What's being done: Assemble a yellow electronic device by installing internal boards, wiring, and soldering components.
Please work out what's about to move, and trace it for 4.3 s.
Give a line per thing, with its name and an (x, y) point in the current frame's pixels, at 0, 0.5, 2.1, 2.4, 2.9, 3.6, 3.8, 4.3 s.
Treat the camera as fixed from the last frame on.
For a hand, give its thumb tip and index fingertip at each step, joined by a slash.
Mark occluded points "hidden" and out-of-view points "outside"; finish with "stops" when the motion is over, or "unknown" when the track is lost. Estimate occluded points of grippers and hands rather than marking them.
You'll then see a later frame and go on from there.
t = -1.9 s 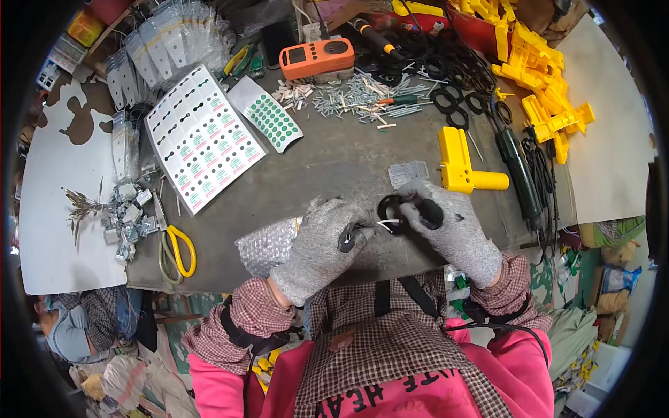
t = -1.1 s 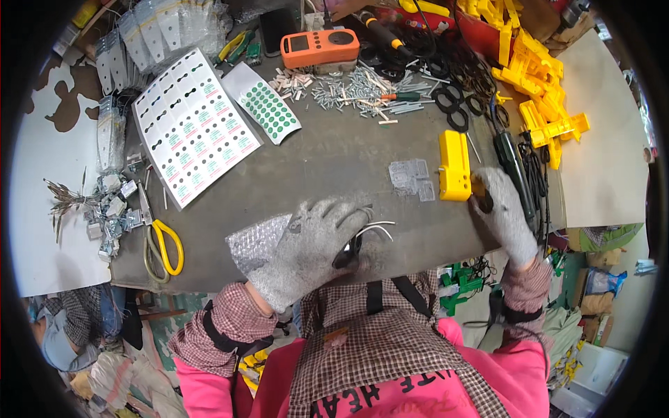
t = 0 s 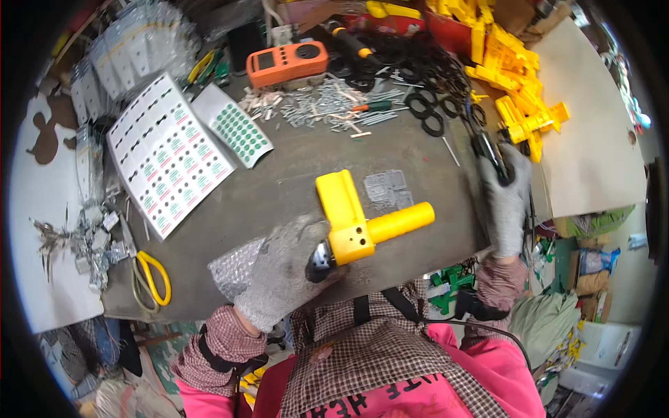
yellow plastic housing half: (353, 222) (357, 224) (357, 226) (365, 239) (397, 222) (372, 213) (356, 212) (357, 219)
dark green electric screwdriver: (491, 159) (489, 184) (456, 202) (443, 200) (491, 143) (486, 173) stops
right hand: (488, 163)/(504, 147) (540, 184)/(523, 150) (510, 185)/(494, 170) (497, 177)/(481, 152) (488, 159)/(503, 131) (402, 251)/(402, 214) (387, 243)/(380, 209) (489, 165)/(503, 148)

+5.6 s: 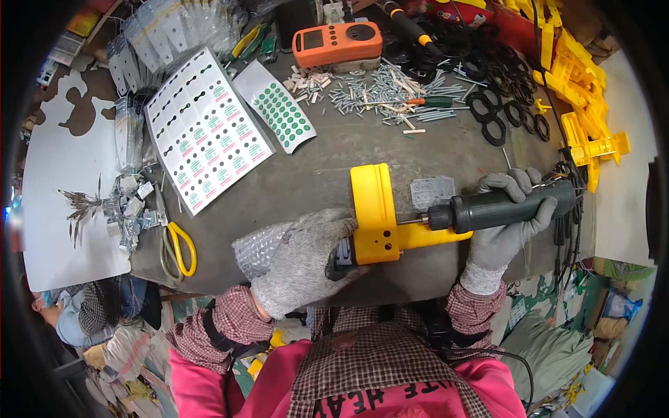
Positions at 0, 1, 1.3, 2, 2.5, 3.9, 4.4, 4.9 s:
yellow plastic housing half: (380, 220) (378, 212) (383, 213) (391, 209) (402, 224) (402, 224) (412, 214) (385, 248)
bubble-wrapped metal plate with white wires: (266, 248) (270, 243) (270, 245) (274, 245) (330, 244) hidden (290, 242) (267, 241)
dark green electric screwdriver: (500, 208) (511, 229) (508, 231) (509, 227) (550, 156) (550, 193) stops
green circuit board with wires and switch: hidden hidden hidden hidden hidden (418, 252) (439, 265) (444, 259)
left hand: (362, 269)/(355, 225) (333, 263)/(355, 243) (331, 265)/(358, 244) (343, 260)/(368, 231) (323, 208)/(325, 184) (355, 254)/(362, 232) (396, 260)/(406, 250) (372, 274)/(378, 229)
right hand: (555, 204)/(539, 182) (558, 224)/(546, 201) (550, 223)/(536, 206) (549, 219)/(540, 193) (549, 168)/(558, 140) (415, 261)/(405, 222) (429, 243)/(425, 225) (432, 240)/(431, 230)

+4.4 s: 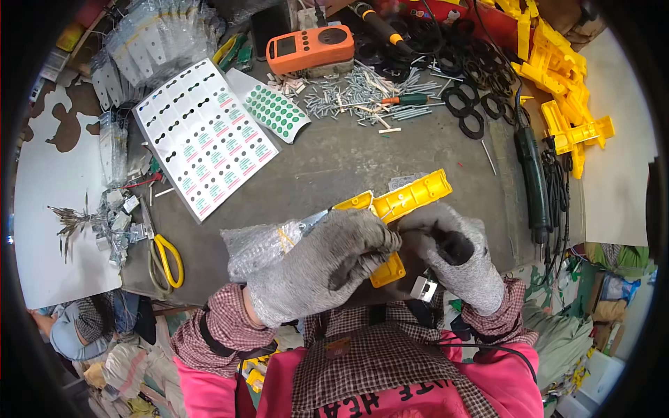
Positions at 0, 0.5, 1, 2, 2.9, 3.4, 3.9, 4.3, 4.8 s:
yellow plastic housing half: (391, 212) (366, 248) (353, 254) stops
bubble-wrapped metal plate with white wires: (270, 246) (248, 246) (255, 252) (285, 250) stops
green circuit board with wires and switch: (420, 261) (426, 255) (411, 273) (385, 269) hidden hidden hidden hidden hidden
left hand: (376, 258)/(385, 247) (355, 274)/(356, 229) (377, 267)/(374, 241) (316, 280)/(301, 241) (314, 284)/(306, 238) (311, 284)/(297, 238) (308, 283)/(300, 243) (309, 285)/(302, 245) (302, 274)/(300, 246)
right hand: (410, 240)/(404, 222) (413, 236)/(411, 226) (396, 248)/(391, 233) (366, 253)/(358, 240) (360, 261)/(348, 242) (362, 259)/(350, 241) (357, 267)/(349, 243) stops

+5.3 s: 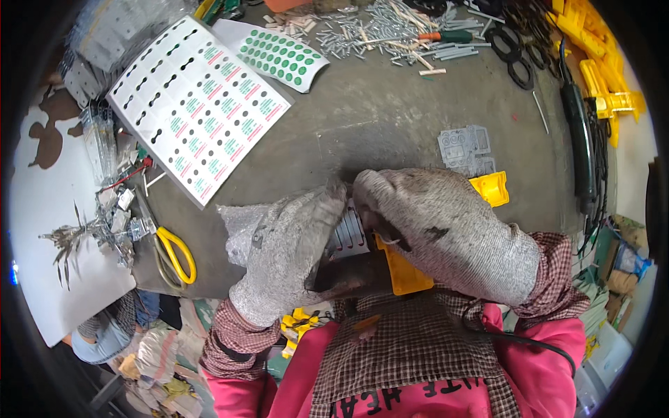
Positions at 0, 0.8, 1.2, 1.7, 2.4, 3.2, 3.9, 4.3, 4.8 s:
black and orange soldering iron: hidden outside outside outside (613, 78) (527, 138) (527, 139) stops
left hand: (356, 267)/(339, 197) (391, 247)/(408, 217) (392, 242)/(406, 216) (398, 241)/(395, 223) (395, 250)/(403, 228) (401, 247)/(407, 219) (397, 252)/(408, 220) (399, 248)/(407, 218) (402, 247)/(408, 217)
right hand: (381, 228)/(375, 209) (455, 252)/(440, 235) (456, 249)/(445, 237) (453, 218)/(443, 188) unknown

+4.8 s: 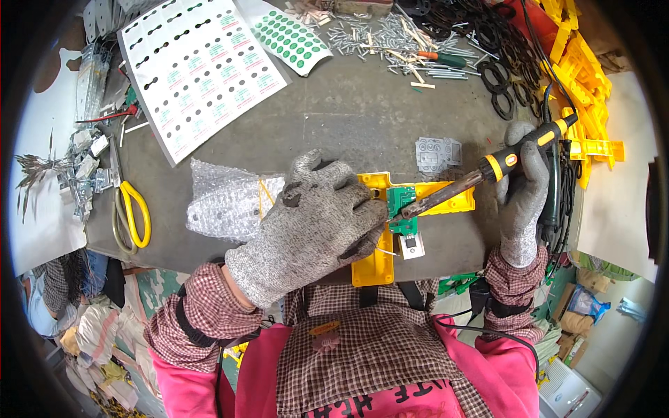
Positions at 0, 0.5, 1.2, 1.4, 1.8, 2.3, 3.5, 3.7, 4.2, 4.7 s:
black and orange soldering iron: (507, 158) (486, 168) (442, 166) (440, 165) (440, 167) (468, 173) (494, 150) (495, 150) (498, 151) (559, 151)
left hand: (368, 240)/(379, 210) (369, 235)/(376, 210) (367, 243)/(379, 219) (361, 265)/(386, 246) (356, 254)/(369, 236) (365, 249)/(373, 223) stops
right hand: (521, 137)/(502, 137) (459, 203)/(475, 181) (411, 216)/(415, 176) (411, 219)/(414, 177) (407, 219)/(416, 178) (444, 218)/(455, 182) (515, 127)/(491, 124) (512, 128)/(492, 128) (519, 129)/(495, 132) (583, 144)/(564, 129)

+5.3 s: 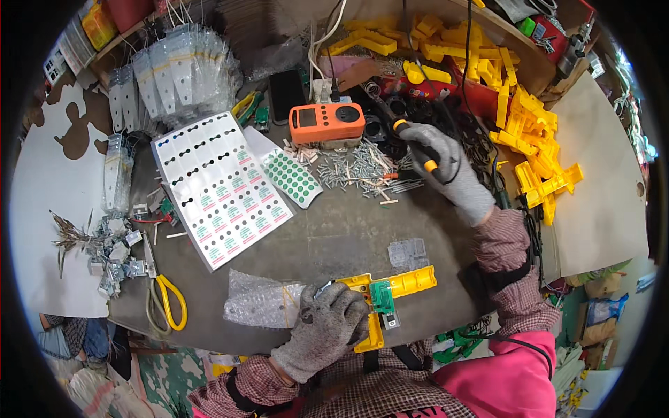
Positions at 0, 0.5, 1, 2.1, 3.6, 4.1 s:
black and orange soldering iron: (410, 140) (420, 134) (423, 140) (476, 138) (398, 151) (443, 148)
bundled black power cord: hidden hidden hidden hidden (516, 242) (572, 219)
left hand: (360, 329)/(361, 309) (360, 327)/(360, 312) (358, 327)/(362, 312) (357, 327)/(361, 310) (532, 207)/(535, 203) (541, 274)/(542, 262)
right hand: (418, 154)/(411, 135) (438, 161)/(418, 143) (433, 166)/(421, 151) (489, 129)/(478, 131) (413, 153)/(392, 139) (471, 160)/(451, 141)

